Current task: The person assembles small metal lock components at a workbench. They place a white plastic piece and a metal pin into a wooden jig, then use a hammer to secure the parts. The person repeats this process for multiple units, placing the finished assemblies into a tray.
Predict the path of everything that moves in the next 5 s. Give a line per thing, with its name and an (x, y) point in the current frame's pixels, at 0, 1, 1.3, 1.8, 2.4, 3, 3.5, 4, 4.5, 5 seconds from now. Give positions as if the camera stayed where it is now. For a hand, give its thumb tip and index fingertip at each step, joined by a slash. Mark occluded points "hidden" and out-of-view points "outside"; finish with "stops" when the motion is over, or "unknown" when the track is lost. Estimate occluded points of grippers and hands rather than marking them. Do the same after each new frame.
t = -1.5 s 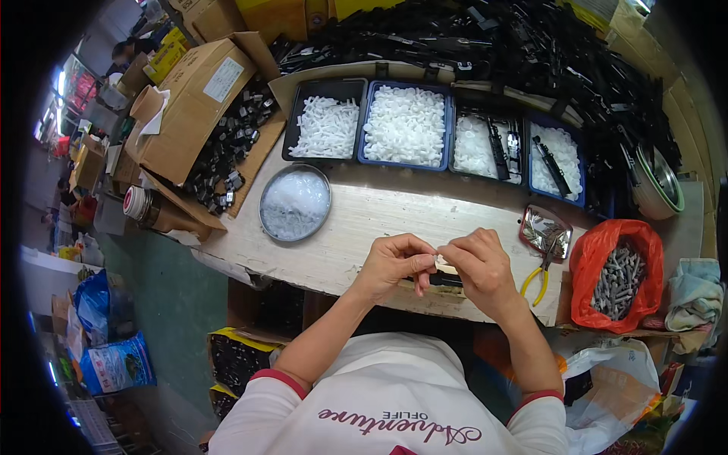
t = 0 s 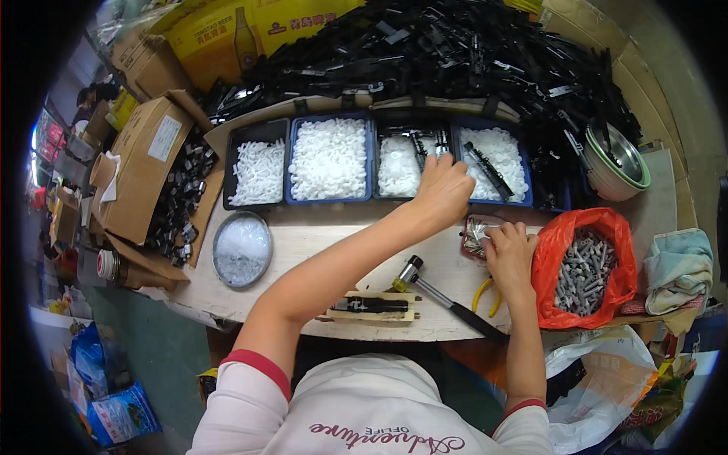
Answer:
small white plastic piece: hidden (438, 234) (392, 281) (381, 291) (371, 290) hidden hidden hidden hidden hidden
left hand: (463, 196)/(459, 194) (444, 231)/(450, 233) (387, 283)/(399, 276) (374, 291)/(382, 287) (364, 294)/(366, 288) (368, 312)/(365, 308) (373, 310)/(372, 299) (374, 309)/(375, 298) (288, 169)/(281, 168) (264, 171)/(264, 165)
right hand: (487, 242)/(489, 234) (472, 250)/(473, 247) (419, 280)/(414, 276) (394, 285)/(390, 283) (383, 298)/(383, 294) (382, 308)/(384, 306) (429, 282)/(431, 277) (585, 252)/(594, 235) (586, 249)/(592, 235) (595, 246)/(598, 239)

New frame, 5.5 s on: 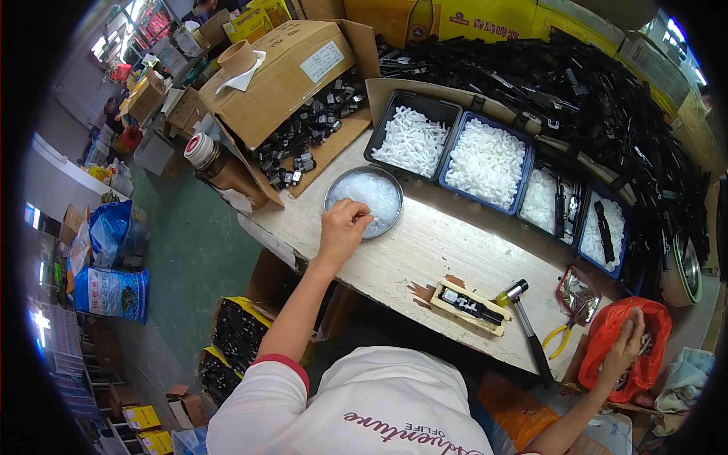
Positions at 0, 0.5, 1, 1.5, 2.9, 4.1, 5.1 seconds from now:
black lock cover strip: (572, 212) (572, 212) (572, 212) (572, 212) (572, 212) (572, 212) (583, 227)
grey cylindrical part: hidden (583, 303) (475, 287) (469, 294) (487, 315) hidden hidden
left hand: (370, 216)/(366, 214) (372, 218)/(371, 213) (446, 266)/(449, 265) (461, 279)/(462, 281) (466, 314)/(473, 297) (458, 315)/(463, 312) (461, 315)/(467, 310)
right hand: (631, 323)/(636, 309) (581, 314)/(585, 302) (479, 299)/(482, 283) (479, 309)/(477, 291) (500, 318)/(500, 320) (565, 264)/(566, 264) (577, 233)/(583, 223)

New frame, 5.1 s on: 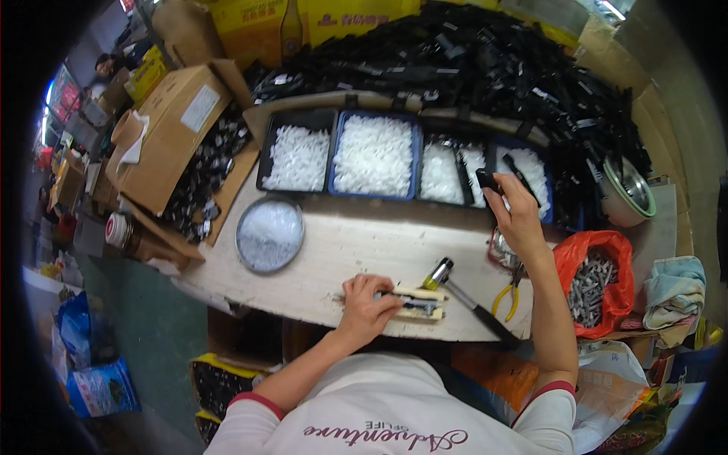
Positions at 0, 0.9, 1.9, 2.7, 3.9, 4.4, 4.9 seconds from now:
yellow-faced mallet: (472, 305) (472, 305) (475, 305) (448, 326) (466, 301) stops
yellow-handled pliers: (510, 291) (510, 291) (510, 291) (510, 291) (510, 291) (513, 284) (464, 312)
black lock housing: (407, 304) (407, 304) (407, 304) (407, 304) (407, 304) (393, 273) (369, 304)
black lock cover strip: (491, 185) (400, 294) (409, 296) (409, 296) (409, 296) (392, 271) (372, 301)
left hand: (397, 309)/(400, 303) (363, 309)/(360, 296) (374, 309)/(406, 302) (376, 308)/(405, 302) (372, 313)/(366, 275) (391, 289)/(395, 257) (382, 292)/(389, 278)
right hand: (486, 193)/(489, 181) (400, 305)/(396, 284) (460, 292)/(460, 275) (440, 320)/(447, 314) (438, 277)/(442, 274) (502, 293)/(513, 291) (453, 314)/(463, 310)

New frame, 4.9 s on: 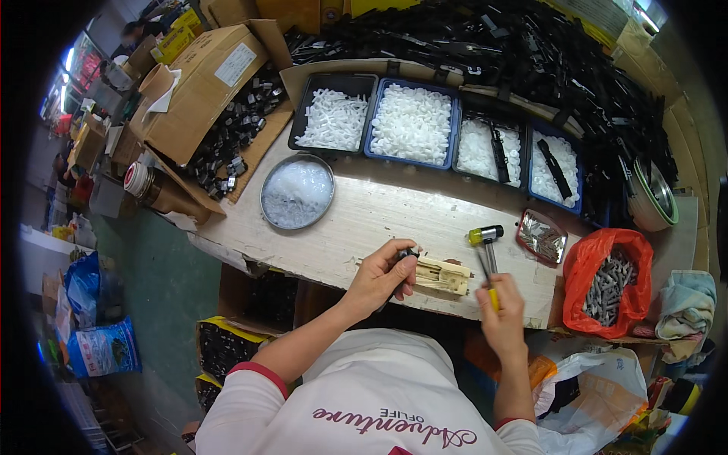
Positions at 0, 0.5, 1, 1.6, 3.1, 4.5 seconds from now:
yellow-handled pliers: (491, 290) (432, 290) (423, 299) (513, 267) (547, 271) (547, 271)
black lock housing: (397, 271) (387, 278) (369, 300) hidden hidden hidden
black lock cover strip: (397, 271) (387, 278) (369, 300) hidden hidden hidden
black lock housing: (499, 154) (499, 154) (499, 154) (499, 154) (459, 230) (423, 269)
left hand: (411, 260)/(418, 247) (406, 277)/(408, 258) (388, 281)/(395, 279) (275, 262)/(266, 253) (267, 236)/(271, 226) (403, 261)/(398, 258)
right hand: (478, 293)/(487, 291) (429, 304)/(439, 293) (422, 312)/(431, 304) (504, 266)/(512, 268) (461, 240)/(460, 228) (435, 271)/(435, 255)

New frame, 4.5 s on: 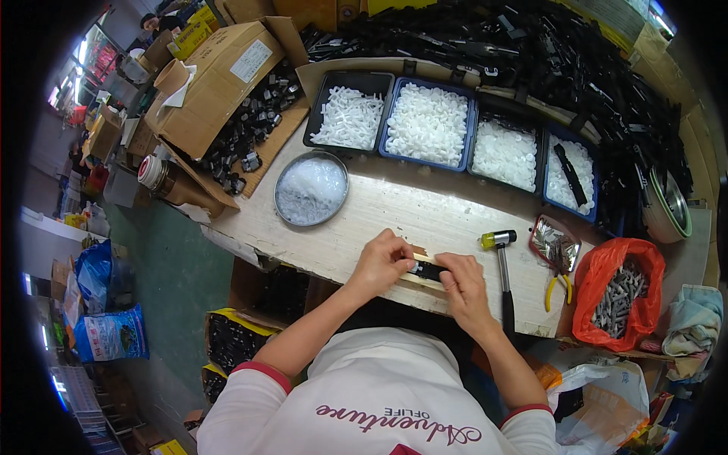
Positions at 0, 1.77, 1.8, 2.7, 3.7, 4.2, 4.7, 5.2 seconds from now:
thin metal pin: hidden (465, 255) (463, 254) (446, 264) hidden hidden hidden hidden
left hand: (414, 263)/(410, 259) (447, 246)/(454, 250) (444, 248)/(452, 250) (439, 275)/(444, 242) (428, 271)/(433, 251) (428, 270)/(431, 258) (415, 263)/(419, 249) (425, 272)/(423, 262)
right hand: (446, 274)/(446, 258) (470, 247)/(468, 245) (468, 247)/(466, 246) (448, 254)/(447, 254) (439, 265)/(442, 258) (431, 263)/(437, 261) (436, 272)/(436, 268) (478, 256)/(478, 250)

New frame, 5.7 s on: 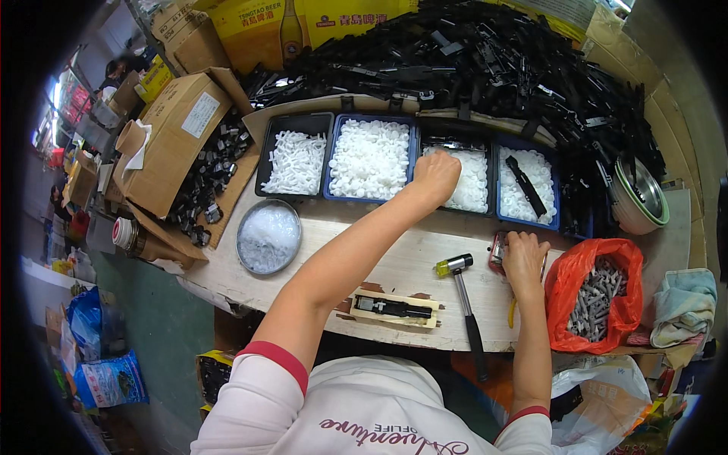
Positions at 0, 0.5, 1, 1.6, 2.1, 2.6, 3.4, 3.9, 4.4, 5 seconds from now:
small white plastic piece: hidden (446, 169) (436, 239) (398, 300) (398, 305) (391, 304) hidden hidden hidden hidden
left hand: (447, 176)/(444, 174) (451, 159)/(451, 164) (425, 234)/(432, 228) (390, 303)/(395, 293) (389, 305)/(395, 299) (383, 310)/(387, 299) (386, 310)/(389, 301) (508, 211)/(505, 206) (511, 193)/(515, 192) (436, 261)/(444, 260)
right hand: (511, 247)/(511, 242) (517, 239)/(514, 234) (484, 252)/(482, 244) (410, 286)/(406, 280) (401, 295)/(399, 287) (400, 312)/(400, 304) (436, 298)/(433, 290) (512, 261)/(516, 254) (503, 257)/(503, 250) (469, 276)/(471, 274)

